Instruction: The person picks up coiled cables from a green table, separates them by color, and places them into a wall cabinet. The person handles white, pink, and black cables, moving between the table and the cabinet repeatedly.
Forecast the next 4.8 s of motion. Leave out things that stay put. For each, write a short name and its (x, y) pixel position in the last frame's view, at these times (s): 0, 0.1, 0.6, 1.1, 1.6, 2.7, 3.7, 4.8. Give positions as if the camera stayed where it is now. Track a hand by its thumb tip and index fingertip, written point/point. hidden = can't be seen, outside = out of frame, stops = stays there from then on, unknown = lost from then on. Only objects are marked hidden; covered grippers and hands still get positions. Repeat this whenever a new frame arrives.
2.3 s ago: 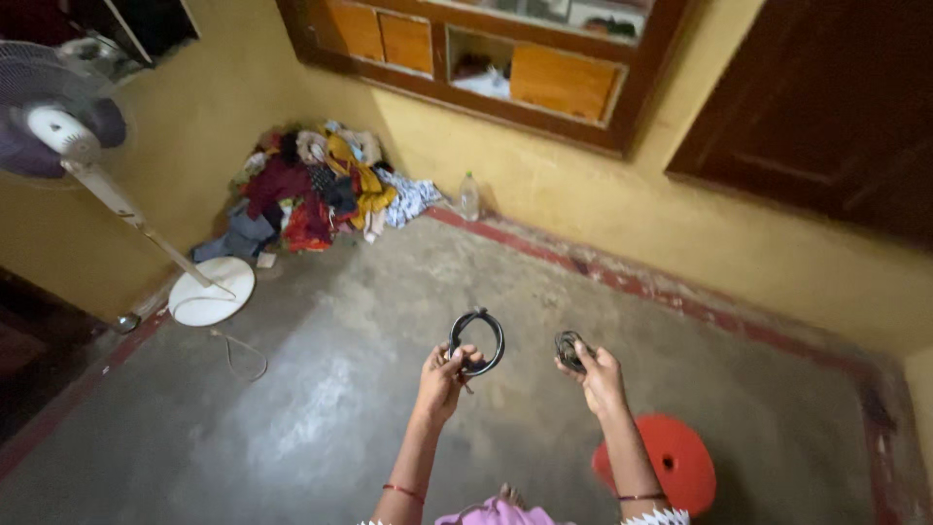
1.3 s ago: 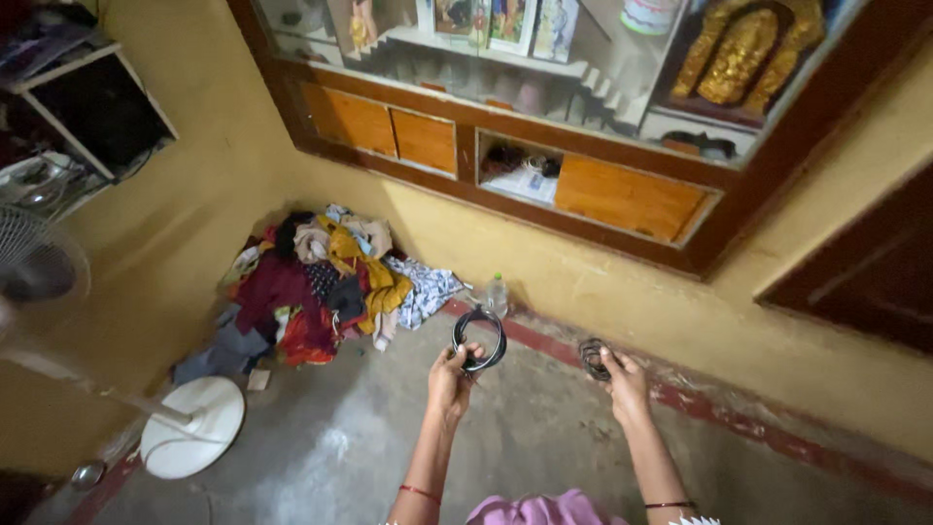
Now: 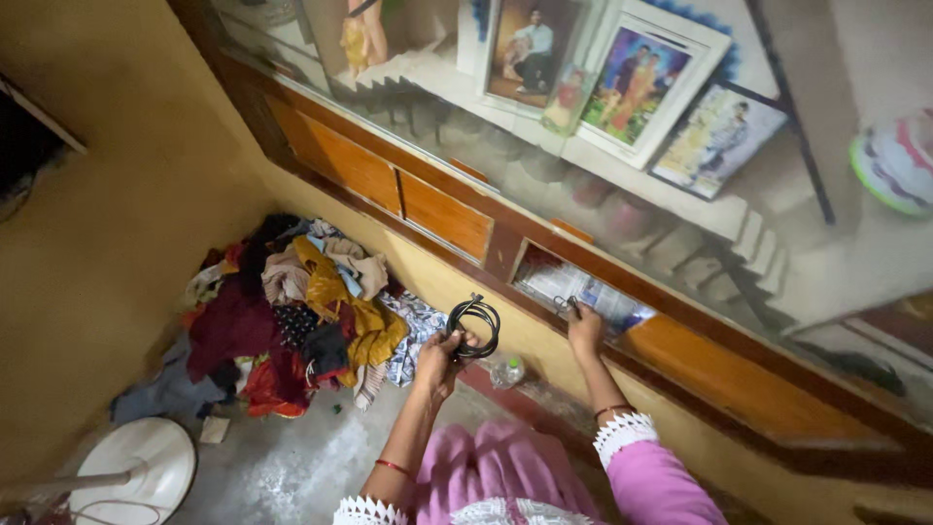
large thick black cable coil: (474, 328) (467, 324) (440, 345) (479, 331) (535, 322) (545, 275) stops
left hand: (456, 333)/(462, 332) (451, 326)/(460, 326) (425, 356)/(429, 352) (463, 341)/(466, 337) (523, 322)/(523, 318) (473, 335)/(481, 335) (527, 389)/(530, 375) outside
right hand: (568, 301)/(576, 297) (565, 285)/(571, 278) (518, 279)/(522, 277) (552, 276)/(542, 261) (545, 314)/(539, 309) (562, 292)/(572, 266) (625, 430)/(632, 416) outside

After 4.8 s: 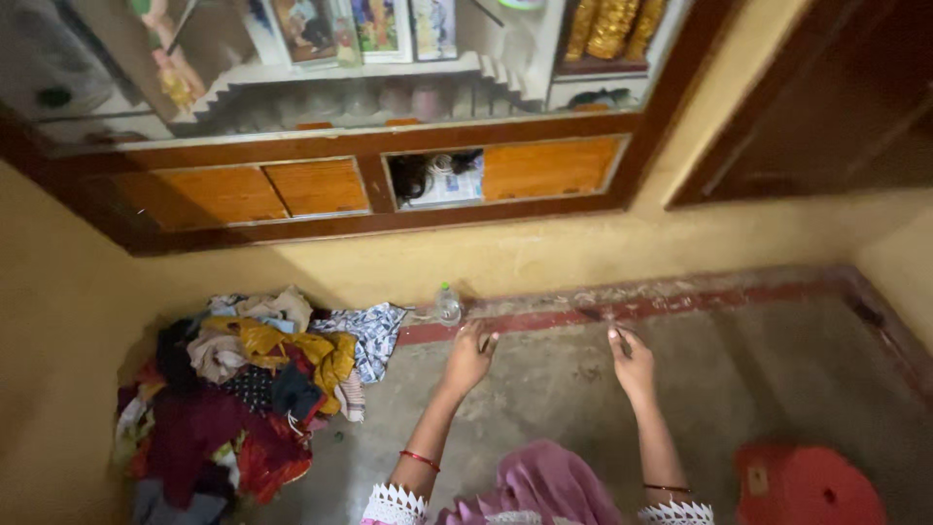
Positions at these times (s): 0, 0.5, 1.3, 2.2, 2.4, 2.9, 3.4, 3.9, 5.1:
left hand: (496, 335)/(490, 321) (560, 426)/(562, 403) outside outside outside outside outside outside outside
right hand: (611, 330)/(614, 324) (683, 474)/(689, 466) outside outside outside outside outside outside outside

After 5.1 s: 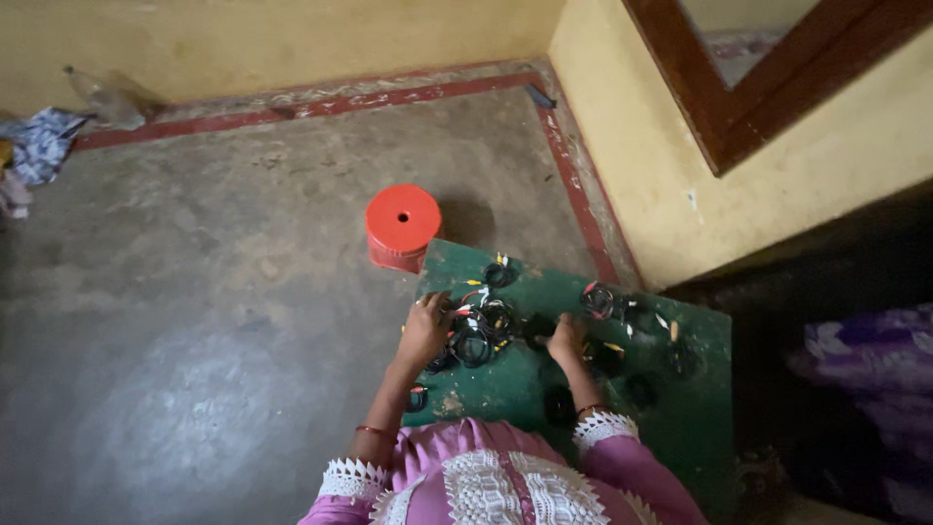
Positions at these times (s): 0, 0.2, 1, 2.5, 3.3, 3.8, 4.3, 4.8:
bunch of thin black cable coils: hidden hidden (497, 327) (440, 343) (260, 339) (184, 304) (135, 249) (97, 173)
small black cable coil with silver plug: (538, 330) (543, 334) (538, 331) (445, 348) (345, 308) (293, 228) (226, 148) (169, 89)
left hand: (452, 314)/(448, 293) (466, 319)/(464, 303) (475, 318)/(497, 318) (410, 338)/(431, 332) (217, 343)/(228, 333) (128, 301)/(141, 291) (74, 230)/(85, 225) (30, 143)/(44, 141)
right hand: (534, 335)/(560, 311) (538, 329)/(557, 315) (545, 324)/(531, 315) (450, 328)/(439, 327) (365, 291)/(355, 294) (316, 214)/(307, 218) (246, 140)/(242, 146) (188, 85)/(185, 90)

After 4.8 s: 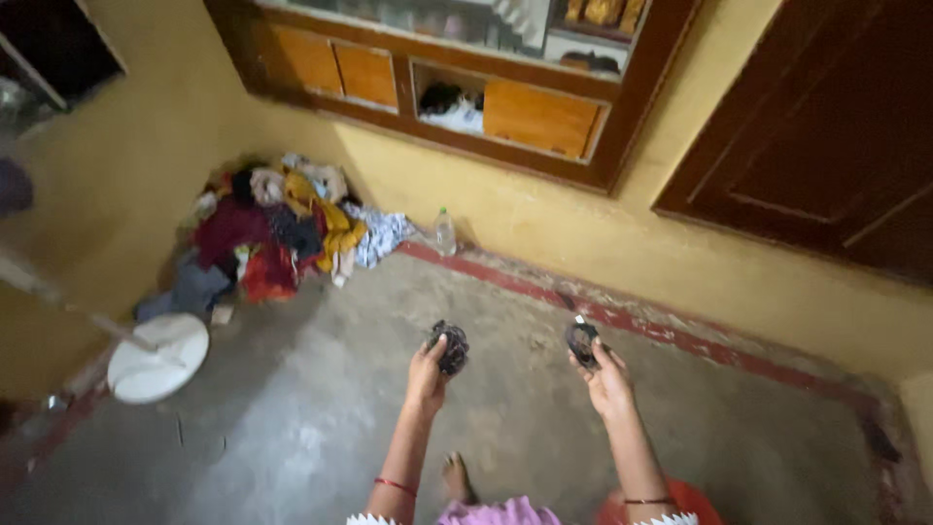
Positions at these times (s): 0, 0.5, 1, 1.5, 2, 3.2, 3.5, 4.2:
bunch of thin black cable coils: (449, 349) (429, 225) (408, 155) (392, 97) (380, 87) (428, 83) (453, 93) (471, 94)
small black cable coil with silver plug: (583, 343) (543, 224) (483, 134) (457, 98) (472, 89) hidden hidden hidden
left hand: (443, 337)/(448, 332) (426, 218)/(431, 216) (405, 147)/(409, 149) (390, 90)/(394, 92) (379, 81)/(383, 85) (425, 74)/(430, 81) (435, 75)/(438, 88) (407, 73)/(414, 85)
right hand: (597, 341)/(586, 337) (555, 221)/(550, 218) (489, 127)/(482, 129) (457, 93)/(456, 92) (464, 93)/(469, 91) (434, 82)/(432, 85) (454, 90)/(456, 91) (477, 91)/(487, 85)

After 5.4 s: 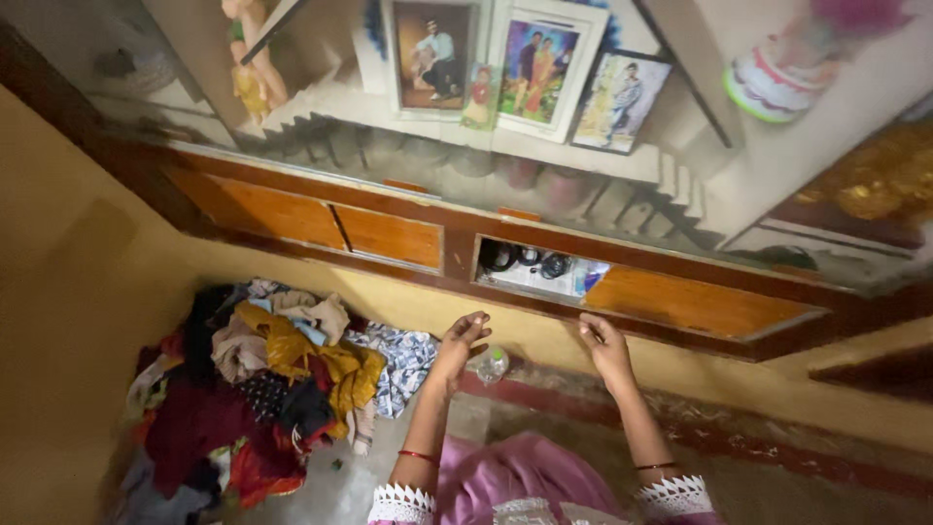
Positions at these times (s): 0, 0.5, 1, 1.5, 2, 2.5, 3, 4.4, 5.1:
left hand: (476, 321)/(483, 316) (526, 377)/(515, 356) (580, 524)/(570, 478) outside outside outside outside unknown
right hand: (582, 327)/(582, 315) (639, 399)/(642, 381) (718, 504)/(728, 485) outside outside outside unknown

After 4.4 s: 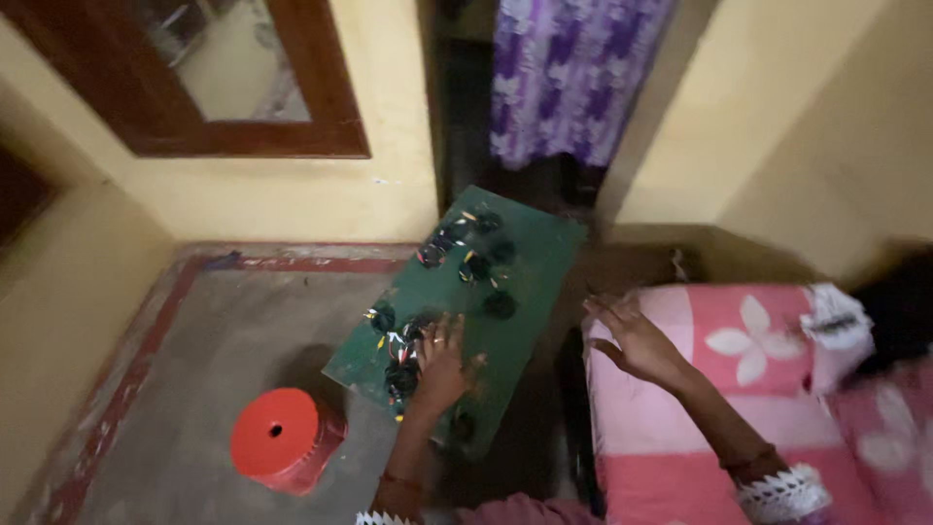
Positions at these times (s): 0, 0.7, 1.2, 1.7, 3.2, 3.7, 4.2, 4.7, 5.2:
black cable coil with beige plug: (487, 223) (487, 223) (487, 223) (487, 223) (425, 287) (384, 352) (342, 400) (335, 393) (354, 370)
black cable coil with yellow plug: hidden (411, 282) (411, 282) (411, 282) (411, 282) (411, 282) (401, 288) (409, 282) (420, 261)
white cable coil: hidden hidden hidden hidden hidden hidden (387, 322) (396, 314) (402, 305)
left hand: (482, 359)/(457, 317) (469, 314)/(436, 287) (439, 277)/(410, 257) (414, 255)/(383, 240) (440, 250)/(424, 254) (403, 315)/(389, 321) (365, 359)/(349, 369) (355, 353)/(339, 363) (376, 334)/(359, 340)
right hand: (596, 344)/(592, 305) (517, 294)/(514, 280) (514, 252)/(512, 242) (474, 215)/(478, 207) (435, 265)/(423, 261) (415, 292)/(409, 300) (392, 311)/(397, 302) (406, 299)/(407, 295) (417, 277)/(414, 281)

